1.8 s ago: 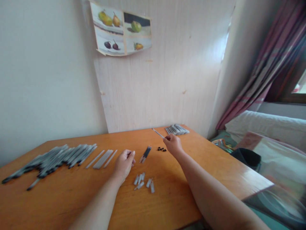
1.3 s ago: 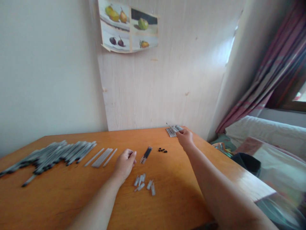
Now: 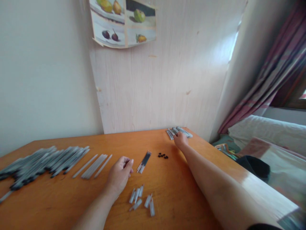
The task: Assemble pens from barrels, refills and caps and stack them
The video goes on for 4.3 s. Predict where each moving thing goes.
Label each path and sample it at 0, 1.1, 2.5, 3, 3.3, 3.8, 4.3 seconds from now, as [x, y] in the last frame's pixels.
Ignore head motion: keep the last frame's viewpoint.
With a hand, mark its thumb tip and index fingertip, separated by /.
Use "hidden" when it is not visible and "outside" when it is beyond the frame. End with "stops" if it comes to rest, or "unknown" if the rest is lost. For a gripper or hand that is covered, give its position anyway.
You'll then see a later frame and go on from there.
right hand: [175, 136]/[176, 138] [174, 138]/[174, 140] [176, 137]/[175, 140] [177, 138]/[177, 141] [178, 139]/[178, 141] [179, 141]/[178, 142] [179, 144]/[180, 146]

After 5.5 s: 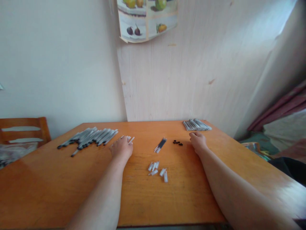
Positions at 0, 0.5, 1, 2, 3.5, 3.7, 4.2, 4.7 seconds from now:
translucent pen barrel: [130, 142] [131, 142] [137, 140] [153, 144] [146, 140] stops
black ink refill: hidden hidden hidden hidden [162, 147] [163, 149] [165, 149] [168, 156]
left hand: [131, 143]/[128, 142] [130, 145]/[130, 143] [134, 143]/[135, 141] [152, 143]/[150, 141] [149, 139]/[149, 142] stops
right hand: [191, 134]/[190, 137] [191, 135]/[190, 137] [190, 135]/[188, 136] [165, 144]/[162, 143] [166, 148]/[159, 145] [166, 147]/[161, 146] [168, 147]/[165, 148] [171, 150]/[169, 153]

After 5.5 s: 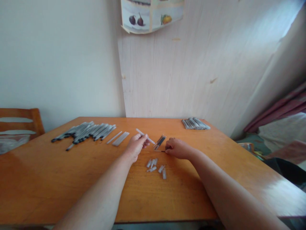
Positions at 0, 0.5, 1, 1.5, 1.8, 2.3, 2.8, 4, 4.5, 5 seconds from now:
translucent pen barrel: [145, 136] [145, 136] [148, 137] [161, 151] [162, 155] [162, 156] [161, 156] [156, 151] [155, 150] [155, 144]
black ink refill: [163, 151] [166, 151] [175, 135] [177, 131] [177, 131] [176, 130] [174, 131] [160, 144] [155, 151] [155, 146]
left hand: [149, 136]/[148, 139] [149, 135]/[148, 139] [151, 136]/[151, 138] [165, 151]/[165, 154] [167, 154]/[167, 157] [167, 155]/[167, 158] [166, 155]/[167, 157] [162, 146]/[164, 148] [161, 145]/[163, 146] [160, 143]/[161, 145]
right hand: [167, 151]/[168, 152] [170, 151]/[170, 153] [176, 136]/[171, 128] [178, 131]/[178, 121] [178, 130]/[180, 121] [180, 128]/[184, 121] [177, 128]/[181, 123] [168, 135]/[166, 135] [168, 137]/[163, 133] [179, 129]/[176, 125]

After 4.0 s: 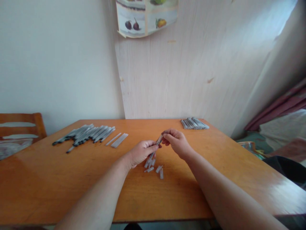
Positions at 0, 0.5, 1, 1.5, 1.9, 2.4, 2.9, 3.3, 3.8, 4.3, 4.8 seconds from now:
translucent pen barrel: [153, 151] [152, 150] [152, 145] [152, 144] [152, 144] [151, 144] [152, 144] [152, 144] [153, 146] [154, 146] [156, 146]
black ink refill: [157, 144] [152, 152] [152, 147] [151, 146] [151, 146] [151, 146] [151, 146] [151, 146] [152, 147] [154, 147] [155, 147]
small black end cap: hidden hidden hidden [178, 142] [179, 141] [178, 142] [180, 138] [179, 134] [176, 131] [170, 131] [165, 135]
left hand: [159, 147]/[161, 148] [158, 145]/[160, 147] [157, 144]/[158, 145] [155, 143]/[157, 145] [155, 143]/[156, 144] [155, 143]/[156, 144] [155, 143]/[156, 145] [155, 143]/[157, 145] [157, 145]/[158, 147] [158, 147]/[159, 148] [159, 149]/[161, 149]
right hand: [164, 136]/[163, 135] [165, 137]/[160, 133] [176, 130]/[173, 125] [181, 139]/[177, 138] [182, 144]/[178, 142] [181, 144]/[178, 143] [181, 140]/[180, 140] [180, 136]/[179, 136] [177, 132]/[177, 132] [171, 132]/[171, 133] [166, 137]/[165, 138]

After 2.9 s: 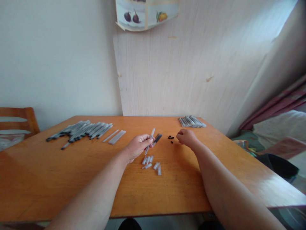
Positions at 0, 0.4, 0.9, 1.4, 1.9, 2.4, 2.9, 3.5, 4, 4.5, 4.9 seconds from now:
translucent pen barrel: [150, 141] [150, 142] [151, 143] [153, 144] [154, 143] [154, 143] stops
black ink refill: [150, 143] [150, 143] [151, 144] [152, 144] [153, 144] [154, 144] stops
small black end cap: [177, 136] [177, 132] [175, 129] [168, 128] [163, 132] [163, 133] [163, 134] [163, 135] [163, 135] [164, 137] [165, 138]
left hand: [154, 140]/[155, 142] [154, 140]/[155, 142] [155, 142]/[156, 144] [156, 144]/[157, 145] [157, 146]/[159, 146] [158, 147]/[159, 146] [158, 147]/[159, 146] [158, 147]/[160, 146] stops
right hand: [179, 138]/[177, 138] [178, 133]/[177, 134] [175, 130]/[175, 130] [169, 130]/[169, 131] [165, 134]/[164, 135] [165, 135]/[162, 135] [164, 136]/[162, 136] [164, 137]/[162, 137] [165, 137]/[163, 138] [163, 136]/[167, 142] [163, 133]/[169, 143]

